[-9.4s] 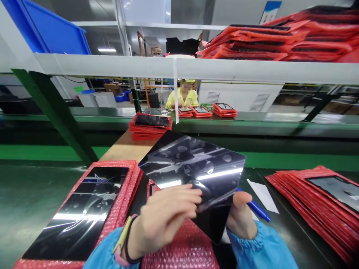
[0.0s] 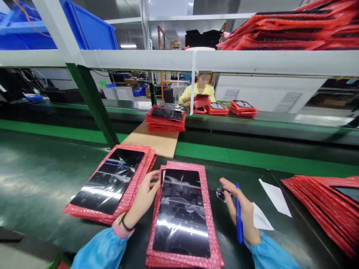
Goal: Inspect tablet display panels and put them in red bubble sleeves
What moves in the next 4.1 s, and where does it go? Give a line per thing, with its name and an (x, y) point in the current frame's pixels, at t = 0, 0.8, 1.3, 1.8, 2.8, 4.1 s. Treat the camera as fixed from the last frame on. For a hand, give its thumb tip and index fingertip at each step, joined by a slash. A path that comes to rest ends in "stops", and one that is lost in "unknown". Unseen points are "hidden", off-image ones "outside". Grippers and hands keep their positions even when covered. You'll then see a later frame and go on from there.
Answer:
black tablet display panel with clear film: (181, 209) (176, 205) (107, 182) (109, 180) stops
black tablet display panel with clear film: hidden hidden (181, 205) (181, 205) (183, 203) (194, 164)
red bubble sleeve: (184, 214) (176, 211) (111, 187) (112, 182) stops
blue pen: (238, 213) (214, 228) (218, 226) (222, 216) (221, 213) (269, 197)
left hand: (162, 180)/(161, 172) (168, 192)/(168, 185) (99, 176)/(102, 174) (145, 191)/(147, 184) (177, 196)/(175, 185) (180, 157)/(176, 140)
right hand: (223, 194)/(222, 188) (203, 218)/(197, 214) (204, 221)/(197, 211) (196, 207)/(207, 217) (199, 201)/(202, 210) (225, 170)/(223, 173)

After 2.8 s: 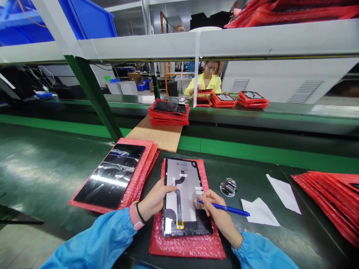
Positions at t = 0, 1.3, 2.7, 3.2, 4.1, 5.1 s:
black tablet display panel with clear film: (185, 196) (196, 158) (208, 158) (218, 157) (224, 154) (194, 143)
blue pen: (224, 208) (279, 195) hidden (279, 198) (291, 204) (252, 205)
left hand: (179, 189)/(177, 178) (181, 151)/(177, 133) (201, 187)/(224, 188) (207, 205)/(229, 209) (180, 138)/(177, 143) (147, 132)/(150, 131)
right hand: (201, 195)/(204, 203) (230, 165)/(227, 167) unknown

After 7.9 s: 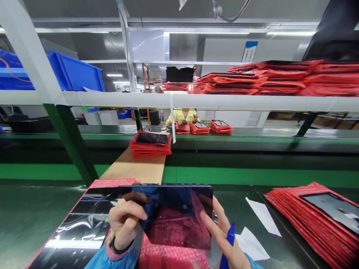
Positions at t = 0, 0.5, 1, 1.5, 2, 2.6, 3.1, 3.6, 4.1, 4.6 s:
black tablet display panel with clear film: (174, 215) (192, 228) (208, 223) (208, 224) (197, 225) (196, 231) (195, 235) (194, 232) (194, 232) (192, 235)
blue pen: (228, 247) (243, 228) (256, 213) (245, 209) (243, 203) (246, 205) (247, 206) (241, 200) (236, 198) (232, 199)
left hand: (139, 212)/(145, 219) (155, 227)/(163, 221) unknown

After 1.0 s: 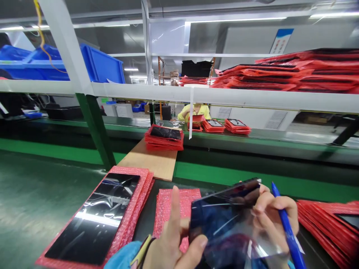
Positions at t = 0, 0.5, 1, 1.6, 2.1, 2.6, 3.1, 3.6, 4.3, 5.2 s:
black tablet display panel with clear film: (227, 224) (227, 225) (216, 225) (213, 230) (212, 233) (212, 231) (212, 231) (208, 233) (181, 242) (178, 242)
red bubble sleeve: (177, 220) (177, 220) (177, 220) (177, 220) (177, 220) (177, 220) (177, 220) (177, 220) (177, 220) (187, 254)
blue pen: (287, 224) (272, 218) (269, 210) (270, 213) (271, 214) (264, 207) (258, 204) (253, 204) (245, 224) outside
right hand: (255, 208)/(274, 208) (245, 200)/(258, 196) (241, 193)/(249, 187) (239, 191)/(245, 184) (242, 193)/(249, 186) (237, 191)/(244, 183) (230, 190)/(238, 181) (228, 188)/(237, 182) (228, 210)/(225, 209) (204, 253)/(198, 247)

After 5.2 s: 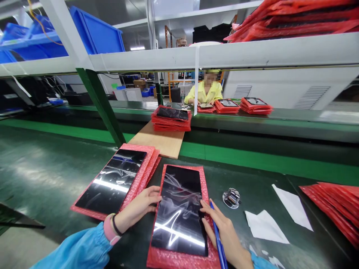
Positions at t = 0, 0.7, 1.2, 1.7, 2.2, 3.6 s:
black tablet display panel with clear film: (181, 207) (124, 176) (115, 174) stops
black tablet display panel with clear film: hidden (184, 211) (184, 211) (183, 211) (184, 209) (193, 175)
red bubble sleeve: (183, 214) (126, 183) (117, 181) stops
blue pen: (218, 235) (224, 236) (230, 229) (220, 231) (221, 223) (290, 206)
left hand: (165, 196)/(164, 192) (122, 165)/(125, 154) (119, 158)/(117, 151) (164, 208)/(166, 197) (169, 195)/(167, 191) (180, 151)/(179, 139)
right hand: (205, 218)/(199, 213) (209, 218)/(202, 211) (210, 210)/(206, 213) (196, 220)/(206, 231) (197, 213)/(207, 225) (228, 176)/(223, 178)

